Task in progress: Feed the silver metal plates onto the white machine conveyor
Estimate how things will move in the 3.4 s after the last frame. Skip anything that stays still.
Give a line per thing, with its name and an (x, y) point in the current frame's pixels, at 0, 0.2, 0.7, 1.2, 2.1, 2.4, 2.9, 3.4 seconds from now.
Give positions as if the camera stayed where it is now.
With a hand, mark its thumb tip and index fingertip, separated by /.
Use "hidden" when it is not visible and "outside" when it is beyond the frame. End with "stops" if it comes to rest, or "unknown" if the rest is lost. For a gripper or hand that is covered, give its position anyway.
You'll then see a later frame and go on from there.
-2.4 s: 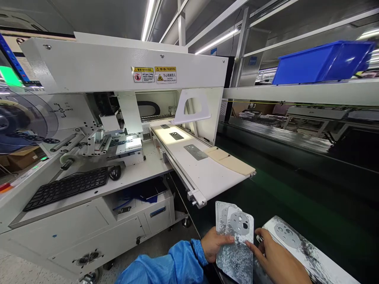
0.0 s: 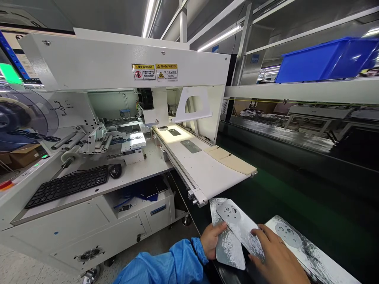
stack of silver metal plates: (229, 245) (229, 245) (228, 241) (228, 239) (227, 226) stops
silver metal plate: (240, 226) (240, 227) (246, 230) (250, 229) (212, 166) stops
left hand: (226, 223)/(231, 223) (226, 224)/(231, 223) (227, 225)/(233, 224) (227, 226)/(234, 226) (226, 229)/(238, 229) (227, 228)/(237, 228) (228, 229)/(237, 223) (229, 228)/(237, 223)
right hand: (257, 251)/(250, 233) (258, 254)/(251, 236) (260, 254)/(255, 237) (261, 251)/(258, 236) (218, 175)/(216, 169) (213, 176)/(214, 168) (204, 177)/(210, 169) (203, 176)/(210, 169)

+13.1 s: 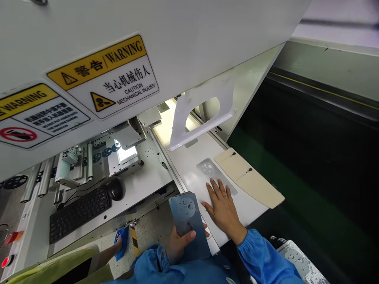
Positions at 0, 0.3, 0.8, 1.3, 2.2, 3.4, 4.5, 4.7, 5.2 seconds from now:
stack of silver metal plates: (189, 225) (188, 221) (187, 219) (188, 218) (186, 200) (196, 196) (194, 209) stops
silver metal plate: (217, 177) (216, 174) (211, 168) (210, 168) (206, 162) (218, 189) (218, 176) (218, 176) (216, 172)
left hand: (195, 229)/(201, 224) (194, 225)/(199, 219) (193, 225)/(199, 219) (193, 223)/(200, 218) (191, 198)/(195, 194) (207, 196)/(203, 188) (203, 209)/(202, 202) (203, 210)/(203, 203) (200, 211)/(201, 203)
right hand: (202, 200)/(206, 183) (201, 197)/(206, 180) (201, 195)/(207, 178) (209, 182)/(208, 174) (201, 173)/(203, 163) (219, 207)/(221, 194) (218, 194)/(213, 182) (217, 192)/(213, 181) (218, 188)/(213, 177)

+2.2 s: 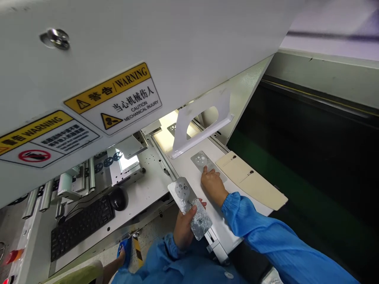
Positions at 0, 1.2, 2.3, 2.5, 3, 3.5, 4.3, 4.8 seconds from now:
stack of silver metal plates: (190, 207) (200, 203) (199, 216) (199, 216) (197, 218) (195, 217) stops
silver metal plate: (208, 166) (231, 201) (229, 182) (229, 182) (226, 179) (226, 178) (222, 176) (221, 176)
left hand: (195, 206)/(199, 201) (211, 203)/(207, 193) (208, 216)/(207, 209) (209, 217)/(208, 209) (206, 218)/(205, 210) stops
right hand: (203, 179)/(205, 168) (224, 212)/(225, 199) (222, 198)/(216, 187) (221, 197)/(216, 186) (221, 193)/(215, 182) (218, 195)/(219, 186) (215, 199)/(217, 188) (214, 198)/(216, 188)

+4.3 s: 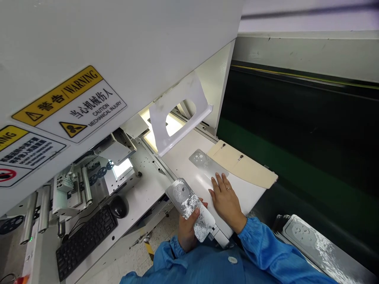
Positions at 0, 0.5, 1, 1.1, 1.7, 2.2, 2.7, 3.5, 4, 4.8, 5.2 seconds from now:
stack of silver metal plates: (191, 209) (190, 209) (192, 210) (192, 210) (188, 209) (189, 209) (191, 209) (199, 201) (211, 209) (201, 207) (208, 211)
silver metal plate: (208, 164) (207, 165) (209, 165) (209, 165) (203, 159) (202, 159) (193, 151) stops
silver metal plate: hidden hidden hidden hidden hidden hidden hidden (229, 214) (261, 205) (230, 194) (235, 198)
left hand: (198, 208)/(198, 200) (198, 208)/(199, 200) (199, 209)/(199, 201) (199, 210)/(199, 201) (196, 208)/(197, 202) (197, 209)/(198, 202) (191, 205)/(199, 201) (216, 211)/(213, 199) (206, 203)/(211, 192) (197, 203)/(196, 198) (204, 206)/(202, 202)
right hand: (210, 188)/(211, 178) (210, 188)/(210, 178) (209, 188)/(209, 176) (209, 188)/(210, 176) (197, 186)/(197, 173) (198, 186)/(199, 172) (209, 192)/(205, 186) (233, 229)/(238, 210) (256, 223)/(266, 205) (233, 208)/(235, 194) (240, 212)/(240, 198)

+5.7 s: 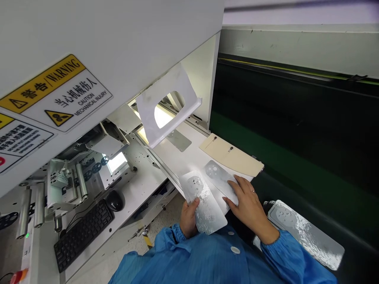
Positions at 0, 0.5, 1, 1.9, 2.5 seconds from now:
silver metal plate: (223, 181) (223, 175) (223, 174) (216, 167) (217, 167)
right hand: (226, 195)/(228, 182) (219, 200)/(214, 185) (218, 199)/(215, 183) (219, 199)/(215, 184) (227, 201)/(220, 199)

